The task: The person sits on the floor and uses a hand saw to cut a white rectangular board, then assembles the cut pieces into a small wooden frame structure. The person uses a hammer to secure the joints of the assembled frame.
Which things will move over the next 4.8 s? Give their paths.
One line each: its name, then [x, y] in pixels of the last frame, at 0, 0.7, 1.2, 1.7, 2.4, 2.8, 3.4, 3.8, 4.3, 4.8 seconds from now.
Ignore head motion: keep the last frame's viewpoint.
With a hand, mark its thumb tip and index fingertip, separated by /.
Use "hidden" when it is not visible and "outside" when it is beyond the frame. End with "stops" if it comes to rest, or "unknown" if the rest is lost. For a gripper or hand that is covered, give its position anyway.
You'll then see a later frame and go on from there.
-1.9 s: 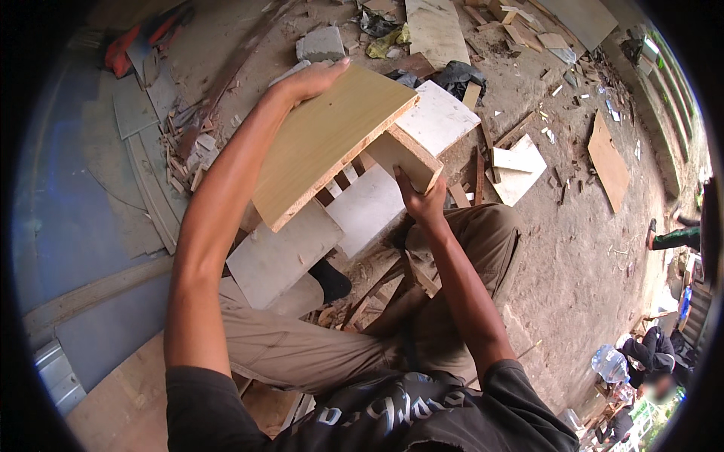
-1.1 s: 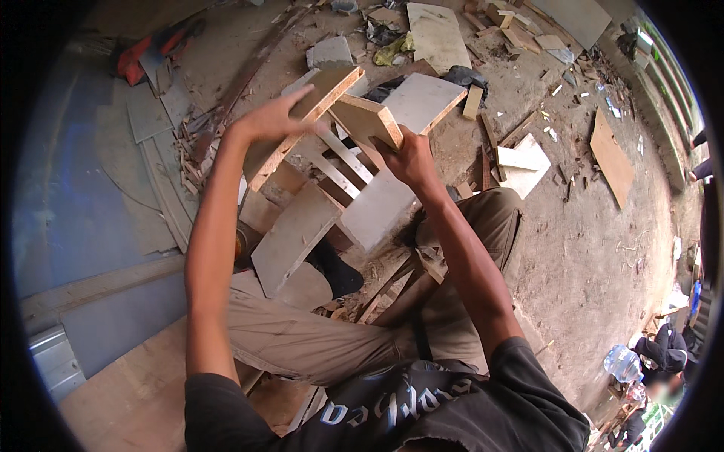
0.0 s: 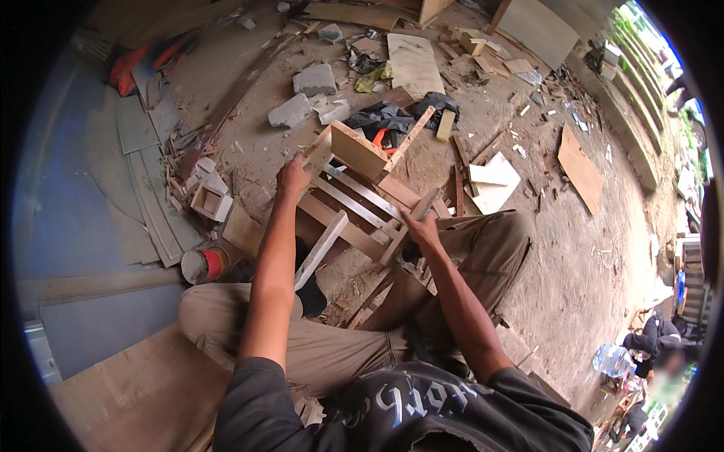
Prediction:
left hand: [303, 172]/[296, 161] [299, 206]/[287, 201] [302, 183]/[298, 184] [299, 188]/[298, 201] [299, 189]/[299, 202] [305, 186]/[304, 189] [303, 183]/[303, 188] [302, 183]/[304, 188] [303, 184]/[303, 195] [311, 190]/[304, 193]
right hand: [400, 211]/[412, 209] [412, 194]/[421, 190] [354, 153]/[370, 134] [266, 155]/[279, 125] [248, 109]/[251, 69] [276, 162]/[276, 134] [285, 147]/[288, 122] [280, 147]/[287, 115] [313, 147]/[315, 135] [351, 208]/[353, 203]

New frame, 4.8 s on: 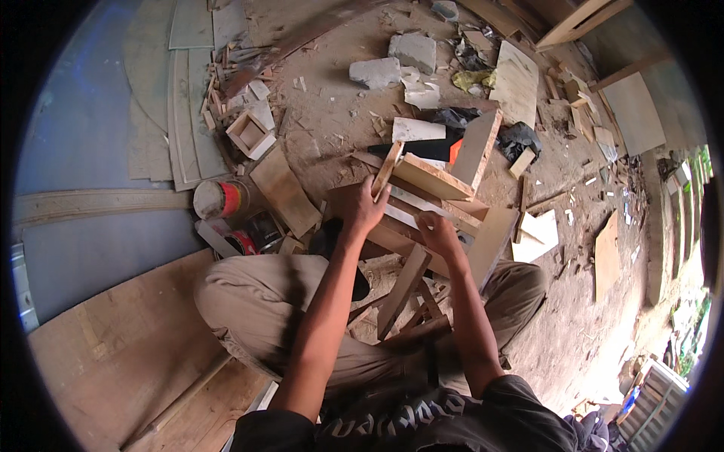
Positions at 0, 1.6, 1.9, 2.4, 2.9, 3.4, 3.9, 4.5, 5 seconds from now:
wooden frame assembly with white slats: [436, 206] [455, 218] [451, 220] [454, 218] [462, 215] [457, 212] [435, 216] [434, 210] [430, 208]
claw hammer with wooden handle: hidden hidden hidden hidden hidden [469, 257] [539, 272] [456, 288] [467, 213]
left hand: [388, 184]/[376, 180] [460, 184]/[459, 162] [455, 191]/[443, 175] [453, 189]/[442, 175] [459, 193]/[436, 176] [455, 189]/[445, 181] [401, 168]/[410, 140] [380, 192]/[373, 169] [379, 192]/[376, 169]
right hand: [419, 219]/[422, 212] [503, 214]/[500, 206] [532, 236]/[526, 234] [507, 248]/[503, 251] [456, 256]/[456, 257] [481, 242]/[480, 248] [569, 255]/[554, 246] [443, 274]/[444, 279] [454, 224]/[452, 220]

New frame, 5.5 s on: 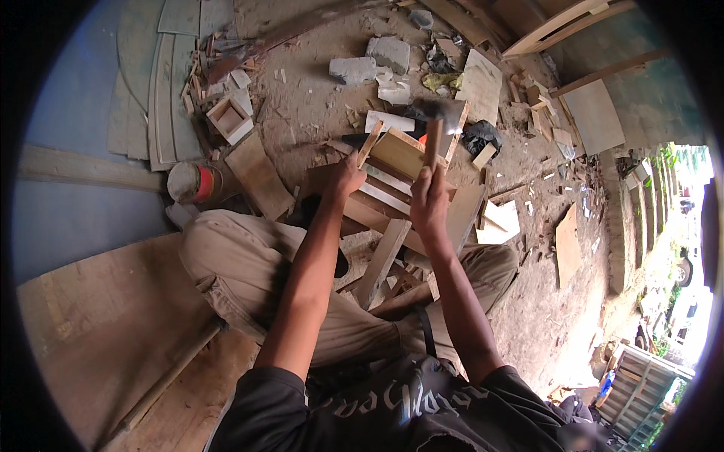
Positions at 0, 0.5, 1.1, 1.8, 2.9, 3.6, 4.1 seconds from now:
claw hammer with wooden handle: [432, 156] [408, 172] [416, 173] [412, 165] [463, 205] [436, 199] [446, 202]
left hand: [358, 170]/[357, 151] [359, 170]/[359, 150] [358, 170]/[357, 150] [358, 167]/[358, 148] [399, 161]/[402, 145] [393, 158]/[402, 144] [394, 157]/[404, 140]
right hand: [419, 170]/[418, 172] [405, 182]/[409, 188] [406, 185]/[408, 190] [404, 183]/[406, 191] [455, 216]/[444, 223] [433, 214]/[434, 220] [435, 216]/[434, 224]

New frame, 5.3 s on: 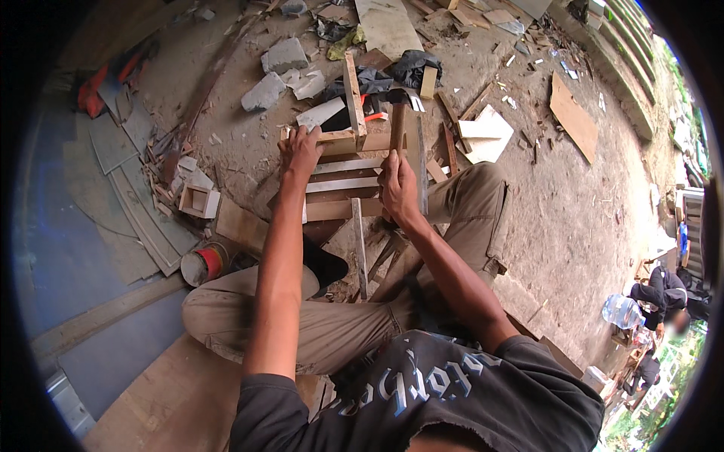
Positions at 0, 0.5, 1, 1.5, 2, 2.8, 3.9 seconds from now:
claw hammer with wooden handle: [396, 141] [369, 156] [371, 160] [373, 156] [367, 157] [330, 152] [358, 157]
left hand: [321, 148]/[317, 133] [320, 146]/[316, 129] [325, 143]/[322, 127] [325, 145]/[318, 126] [290, 150]/[269, 126] [299, 165]/[288, 148] [305, 163]/[289, 133]
right hand: [388, 157]/[383, 172] [370, 169]/[380, 175] [371, 172]/[378, 178] [370, 170]/[377, 177] [368, 172]/[376, 179] [332, 168]/[345, 172] [360, 172]/[369, 177]

